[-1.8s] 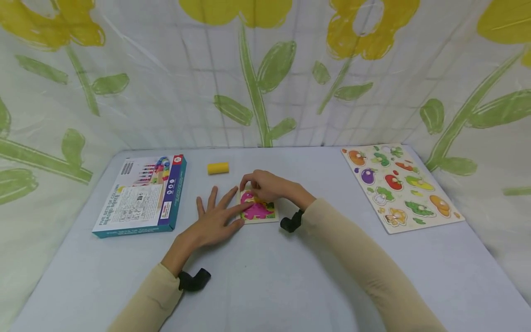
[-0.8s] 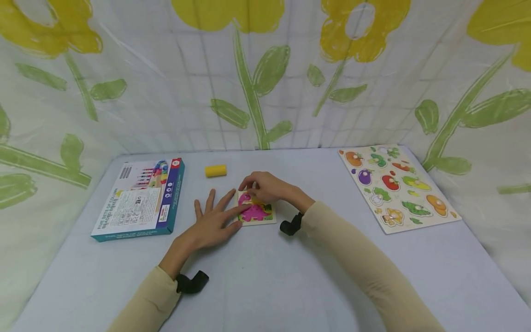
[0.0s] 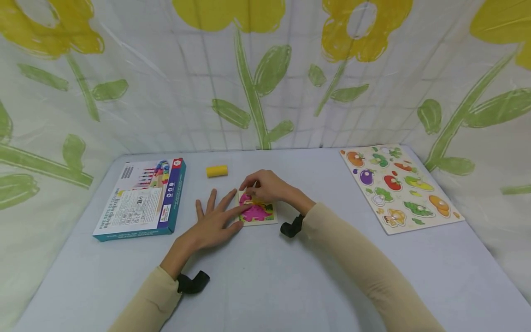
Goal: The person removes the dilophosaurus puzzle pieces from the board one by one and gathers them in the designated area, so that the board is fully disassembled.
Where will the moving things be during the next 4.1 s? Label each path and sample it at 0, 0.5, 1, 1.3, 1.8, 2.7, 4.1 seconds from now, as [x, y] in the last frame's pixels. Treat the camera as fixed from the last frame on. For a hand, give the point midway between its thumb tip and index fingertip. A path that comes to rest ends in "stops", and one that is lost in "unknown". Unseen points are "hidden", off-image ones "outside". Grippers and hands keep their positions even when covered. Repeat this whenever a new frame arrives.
puzzle piece with pink dinosaur head: [246, 196] [255, 193] [279, 195] [285, 194] [284, 194] [284, 194] hidden
right hand: [240, 192] [251, 188] [275, 190] [282, 190] [281, 189] [280, 189] [252, 195]

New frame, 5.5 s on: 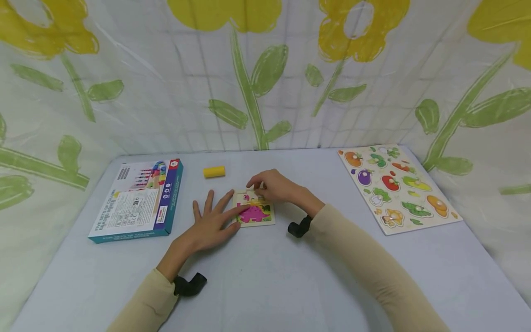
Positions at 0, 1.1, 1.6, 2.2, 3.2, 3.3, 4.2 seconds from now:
pale puzzle piece with pink spot: [252, 196] [258, 192] [278, 191] [296, 193] [294, 193] [294, 193] hidden
right hand: [248, 192] [257, 188] [278, 185] [295, 189] [291, 190] [291, 190] [280, 192]

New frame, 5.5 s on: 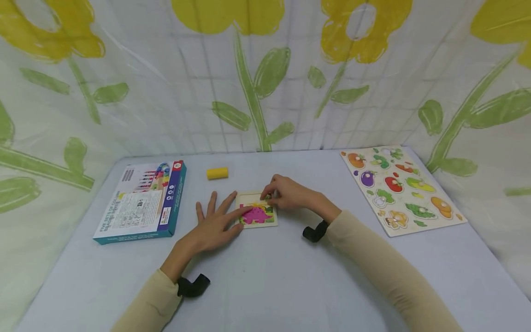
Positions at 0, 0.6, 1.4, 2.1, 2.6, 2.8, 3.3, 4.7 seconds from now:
puzzle piece with green foliage: [267, 198] [267, 198] [266, 197] [258, 198] [255, 198] [257, 195] [268, 191] [311, 195]
right hand: [262, 203] [261, 203] [260, 202] [258, 200] [253, 202] [253, 198] [267, 189] [309, 191]

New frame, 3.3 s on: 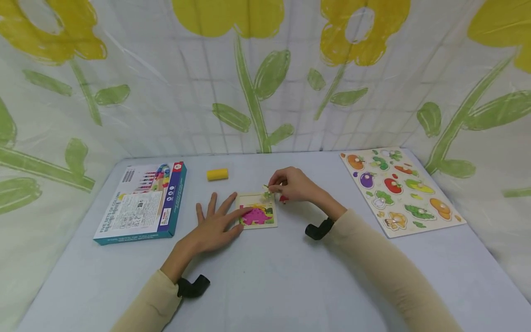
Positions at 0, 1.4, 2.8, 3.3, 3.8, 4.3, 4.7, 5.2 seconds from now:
puzzle piece with green foliage: [268, 192] [311, 196] stops
right hand: [267, 190] [308, 192] [307, 192] [288, 194] [252, 204] [247, 209] stops

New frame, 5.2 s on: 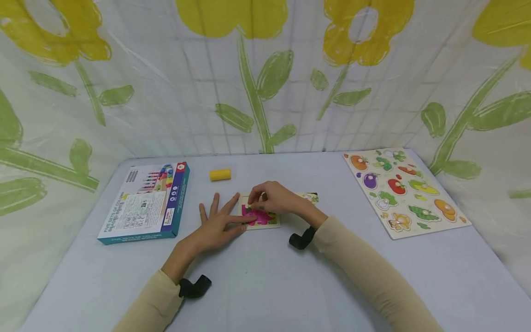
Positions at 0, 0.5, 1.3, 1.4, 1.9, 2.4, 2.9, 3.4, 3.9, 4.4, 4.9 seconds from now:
puzzle piece with pink dinosaur neck: [248, 208] [249, 208] [280, 202] [285, 203] [287, 209] [288, 208] [288, 209] [288, 208] [288, 208] hidden hidden
right hand: [247, 207] [248, 206] [279, 200] [284, 202] [287, 207] [286, 205] [287, 212] [288, 212] [288, 208] [264, 206] [257, 205]

